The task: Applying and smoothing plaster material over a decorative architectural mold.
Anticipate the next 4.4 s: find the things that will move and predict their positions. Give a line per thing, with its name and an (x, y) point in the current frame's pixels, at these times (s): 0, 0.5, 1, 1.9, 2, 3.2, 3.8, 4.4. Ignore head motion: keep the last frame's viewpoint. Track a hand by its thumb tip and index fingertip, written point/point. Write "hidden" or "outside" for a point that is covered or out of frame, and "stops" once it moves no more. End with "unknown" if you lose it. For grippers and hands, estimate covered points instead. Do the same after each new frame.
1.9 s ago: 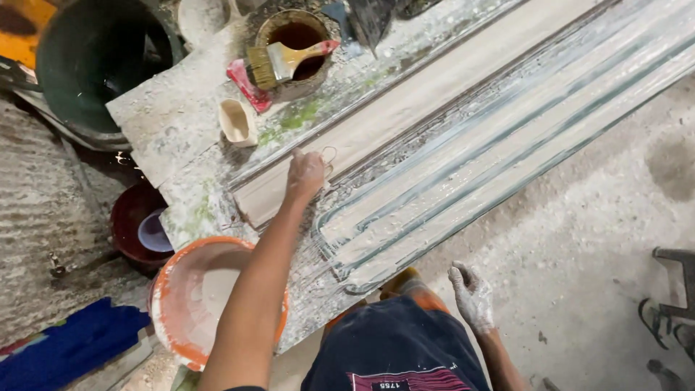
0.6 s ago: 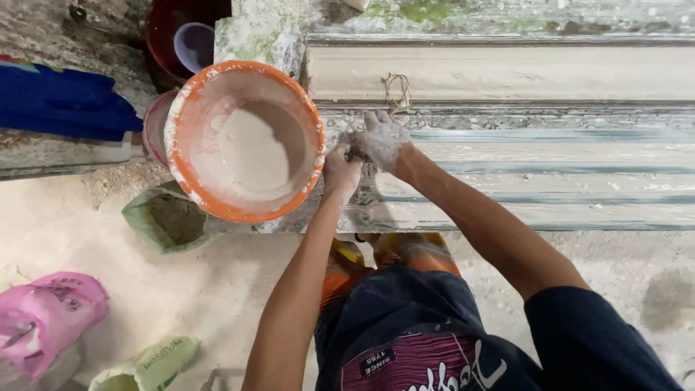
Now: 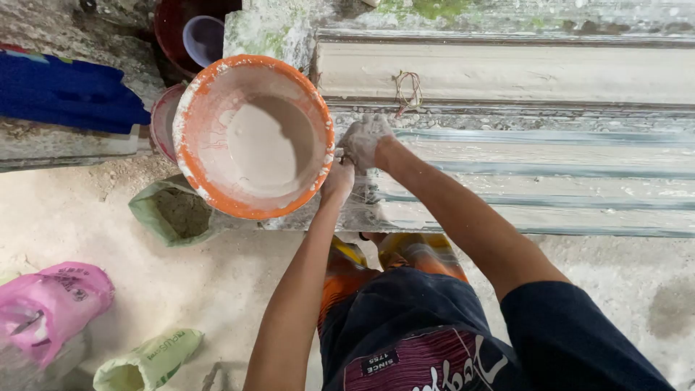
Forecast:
reddish string loop: (345, 155) (367, 146) (379, 152) (379, 152) (381, 151) (368, 143) hidden hidden
red and tan string loop: (412, 93) (412, 93) (412, 93) (412, 93) (412, 93) (412, 93) (408, 85) (423, 116)
left hand: (346, 158)/(344, 160) (352, 149)/(351, 148) (366, 150)/(358, 148) (376, 153)/(352, 144) (376, 153)/(352, 145) (357, 140)/(355, 144) (405, 91)/(394, 93) (400, 97)/(398, 104)
right hand: (353, 158)/(354, 148) (383, 138)/(384, 136) (401, 149)/(402, 150) (460, 154)/(467, 148) (432, 160)/(438, 148) (453, 160)/(481, 132) (462, 152)/(473, 142) (453, 124)/(453, 119)

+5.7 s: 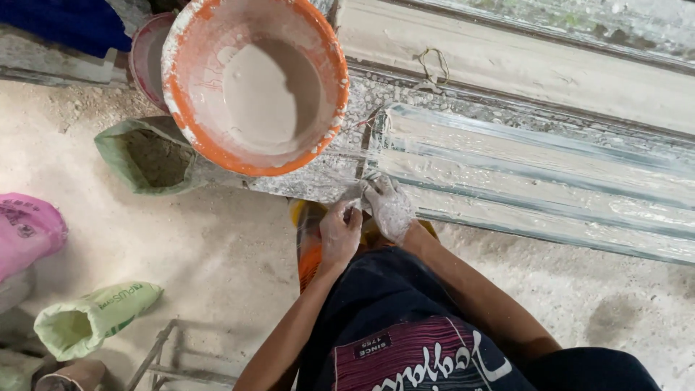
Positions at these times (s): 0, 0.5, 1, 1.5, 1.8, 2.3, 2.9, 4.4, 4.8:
red and tan string loop: (359, 198) (360, 163) (341, 161) (368, 164) (381, 163) (380, 159) hidden (358, 148) (358, 148)
yellow-green string loop: (433, 66) (433, 66) (433, 66) (433, 66) (433, 66) (433, 66) (433, 66) (434, 60) (404, 136)
left hand: (356, 210)/(356, 203) (363, 161)/(363, 161) (336, 160)/(332, 153) (351, 159)/(350, 162) (385, 164)/(353, 155) (381, 162)/(354, 144) (369, 151)/(359, 151) (361, 160)/(354, 136) (372, 161)/(352, 131)
right hand: (370, 205)/(363, 185) (365, 153)/(367, 151) (342, 159)/(351, 154) (397, 168)/(401, 173) (395, 169)/(399, 168) (436, 168)/(437, 173) (371, 166)/(386, 138) (438, 73)/(444, 77) (401, 137)/(405, 132)

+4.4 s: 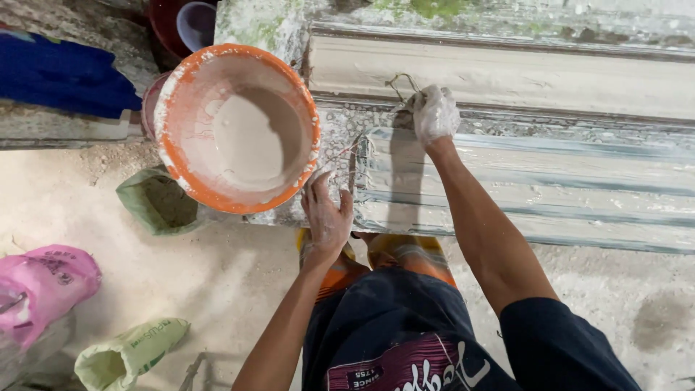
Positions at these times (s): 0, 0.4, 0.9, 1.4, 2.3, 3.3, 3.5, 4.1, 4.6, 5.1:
yellow-green string loop: (405, 88) (385, 165) (350, 220) (329, 224) (374, 216) (358, 207) stops
left hand: (345, 192)/(335, 170) (353, 193)/(332, 166) (346, 225)/(340, 218) (327, 226)/(323, 220) (368, 214)/(347, 201) (351, 209)/(350, 196) (357, 210)/(351, 196) (359, 215)/(338, 192) (360, 221)/(341, 197) (365, 207)/(353, 182)
right hand: (416, 97)/(422, 99) (385, 162)/(388, 158) (352, 221)/(352, 206) (334, 221)/(341, 213) (397, 213)/(400, 212) (465, 223)/(495, 196) (525, 213)/(511, 207) (431, 218)/(436, 216) (529, 244)/(540, 226) (507, 172)/(501, 180)

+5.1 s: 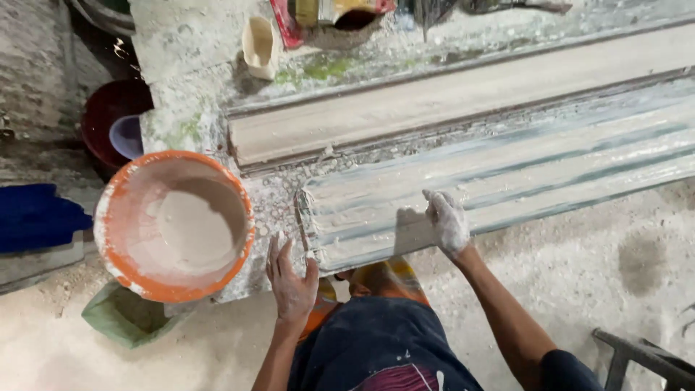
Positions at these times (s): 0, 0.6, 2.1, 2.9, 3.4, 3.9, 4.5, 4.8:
dark rectangular scraper plate: (431, 13) outside (339, 221) (406, 201) (576, 170) outside outside outside
left hand: (311, 258)/(292, 240) (312, 243)/(291, 223) (376, 202)/(341, 202) (429, 190)/(418, 196) (606, 163)/(572, 158) outside outside outside
right hand: (427, 192)/(426, 200) (452, 3)/outside (357, 192)/(332, 205) (416, 176)/(404, 195) (598, 145)/(572, 150) outside outside outside

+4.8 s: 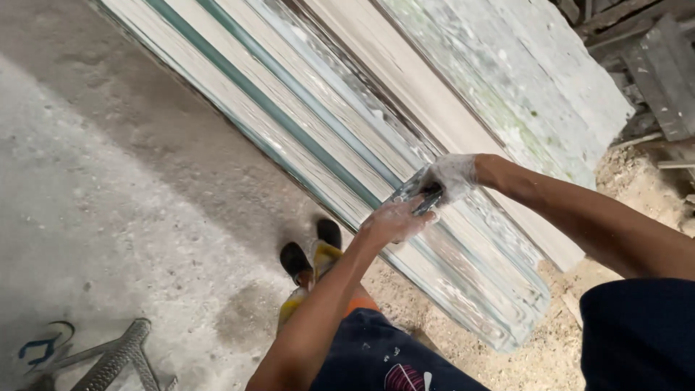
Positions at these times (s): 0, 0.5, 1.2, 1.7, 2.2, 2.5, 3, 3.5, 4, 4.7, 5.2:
dark rectangular scraper plate: (416, 197) (490, 317) outside (431, 369) (423, 360) (420, 374) (255, 305) (115, 176) outside outside outside
left hand: (428, 221)/(423, 207) (514, 352)/(500, 319) outside (412, 386)/(439, 386) (401, 383)/(425, 372) outside/(423, 388) (235, 335)/(245, 306) (107, 218)/(99, 183) outside outside outside
right hand: (442, 209)/(428, 199) (508, 330)/(501, 317) outside outside/(434, 375) outside/(426, 366) outside/(419, 362) (277, 327)/(268, 298) (155, 188)/(132, 166) outside outside outside

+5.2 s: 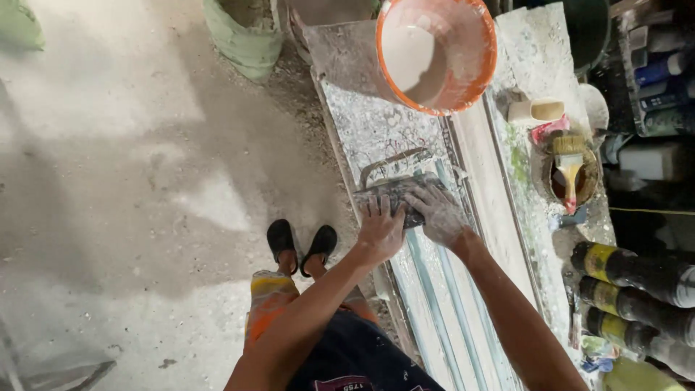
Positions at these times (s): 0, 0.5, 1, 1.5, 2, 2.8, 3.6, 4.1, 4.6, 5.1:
dark rectangular scraper plate: (399, 201) (406, 202) (413, 184) (429, 239) outside outside outside outside outside outside
left hand: (401, 230)/(402, 205) (418, 234)/(417, 207) (426, 214)/(420, 185) (442, 263)/(433, 241) outside outside outside outside outside outside
right hand: (426, 217)/(404, 195) (434, 216)/(410, 197) (431, 201)/(409, 184) (443, 258)/(420, 236) outside outside outside outside outside outside

